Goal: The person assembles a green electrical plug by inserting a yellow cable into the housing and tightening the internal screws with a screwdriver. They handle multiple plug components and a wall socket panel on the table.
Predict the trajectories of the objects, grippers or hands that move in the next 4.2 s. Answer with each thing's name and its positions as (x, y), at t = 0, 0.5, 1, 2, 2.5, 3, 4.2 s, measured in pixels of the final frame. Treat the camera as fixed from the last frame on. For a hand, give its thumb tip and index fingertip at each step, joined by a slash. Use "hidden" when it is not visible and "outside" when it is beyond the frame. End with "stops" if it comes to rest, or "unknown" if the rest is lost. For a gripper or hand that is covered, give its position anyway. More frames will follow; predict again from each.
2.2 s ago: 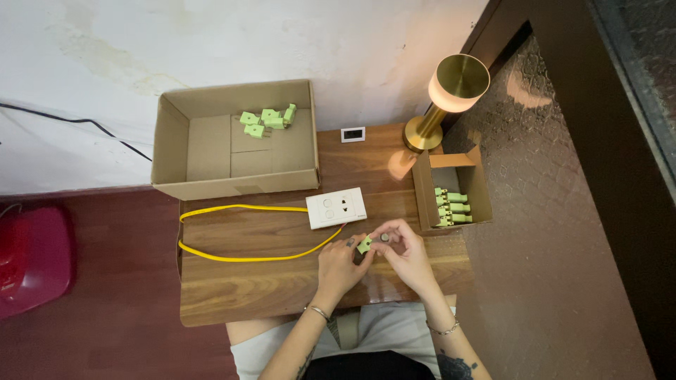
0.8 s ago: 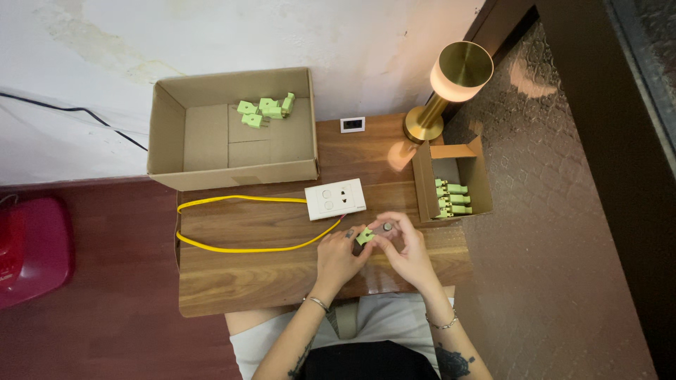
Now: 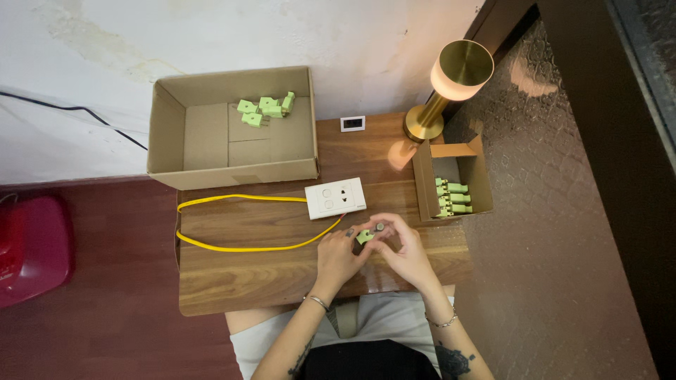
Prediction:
clear-handled screwdriver: (377, 228) (376, 230) (383, 230) (382, 232) (379, 229) (381, 228) (410, 220)
right hand: (368, 243)/(371, 216) (375, 232)/(366, 223) (370, 236)/(375, 216) (369, 237)/(379, 223) (376, 232)/(368, 221) (372, 233)/(372, 212) (416, 239)/(415, 236)

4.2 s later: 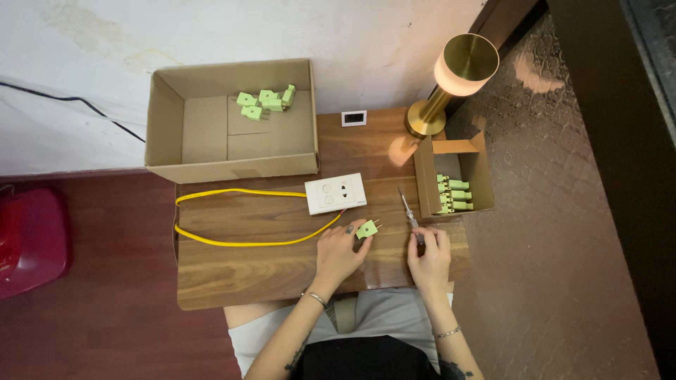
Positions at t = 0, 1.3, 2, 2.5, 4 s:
left hand: (369, 239)/(364, 223) (364, 244)/(359, 229) (361, 250)/(359, 231) stops
right hand: (416, 236)/(415, 233) (392, 234)/(387, 225) (372, 249)/(369, 232) (368, 250)/(366, 232) (373, 246)/(370, 228)

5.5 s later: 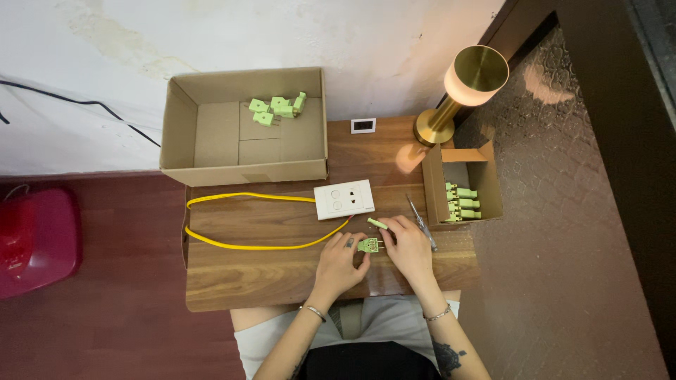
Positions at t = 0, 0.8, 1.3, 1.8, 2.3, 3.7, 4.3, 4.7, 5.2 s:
left hand: (368, 255)/(366, 239) (367, 254)/(367, 239) (368, 255)/(366, 239) (367, 255)/(366, 238) (368, 255)/(367, 238) (368, 257)/(367, 240) (366, 257)/(364, 242) (342, 230)/(340, 225) (348, 240)/(344, 242)
right hand: (382, 231)/(378, 223) (385, 232)/(380, 223) (385, 243)/(383, 241) (386, 243)/(383, 242) (392, 238)/(391, 237) (387, 247)/(387, 246) (379, 250)/(379, 240) (374, 254)/(375, 240) (374, 255)/(376, 242)

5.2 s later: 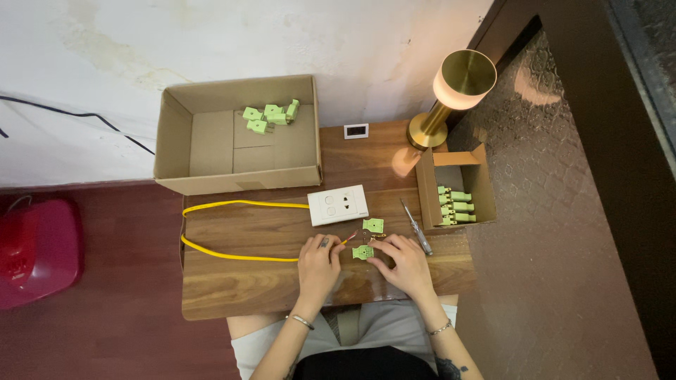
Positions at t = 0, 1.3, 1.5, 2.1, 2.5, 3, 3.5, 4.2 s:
left hand: (342, 245)/(338, 247) (340, 255)/(350, 254) (339, 254)/(351, 255) (351, 256)/(345, 257) (349, 253)/(344, 256) (349, 252)/(347, 254) stops
right hand: (368, 260)/(370, 247) (369, 259)/(370, 245) (369, 258)/(370, 244) (369, 258)/(370, 245) (369, 259)/(369, 246) (381, 244)/(381, 243) (377, 252)/(375, 254) (382, 254)/(375, 256)

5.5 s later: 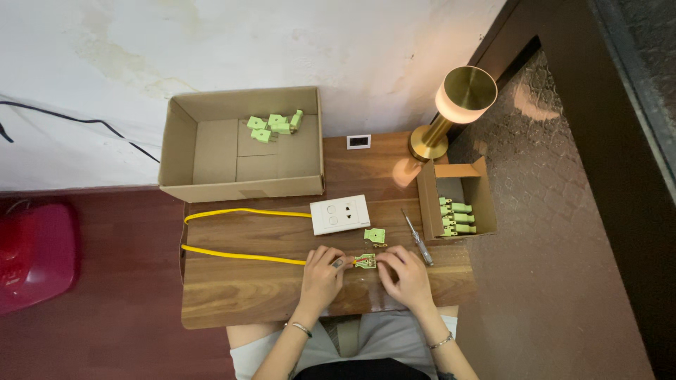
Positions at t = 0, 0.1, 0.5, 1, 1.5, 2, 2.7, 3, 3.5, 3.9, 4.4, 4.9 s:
right hand: (379, 266)/(376, 261) (386, 256)/(382, 252) (384, 252)/(381, 248) (385, 251)/(381, 248) (388, 251)/(384, 251) (380, 259)/(377, 259) (386, 261)/(376, 262) (384, 260)/(375, 261) (374, 264)/(374, 260) stops

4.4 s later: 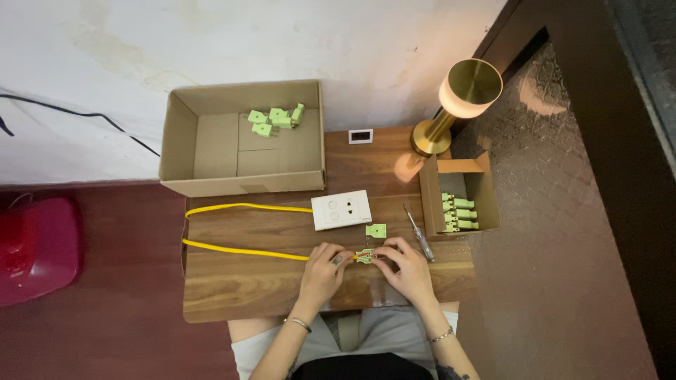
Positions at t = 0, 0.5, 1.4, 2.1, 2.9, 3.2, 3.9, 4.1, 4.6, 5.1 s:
green plug cover: (376, 230) (376, 230) (383, 233) (382, 230) (368, 255) stops
right hand: (374, 262)/(375, 254) (375, 259)/(375, 253) (388, 239)/(387, 233) (384, 242)/(388, 226) (372, 266)/(369, 248) stops

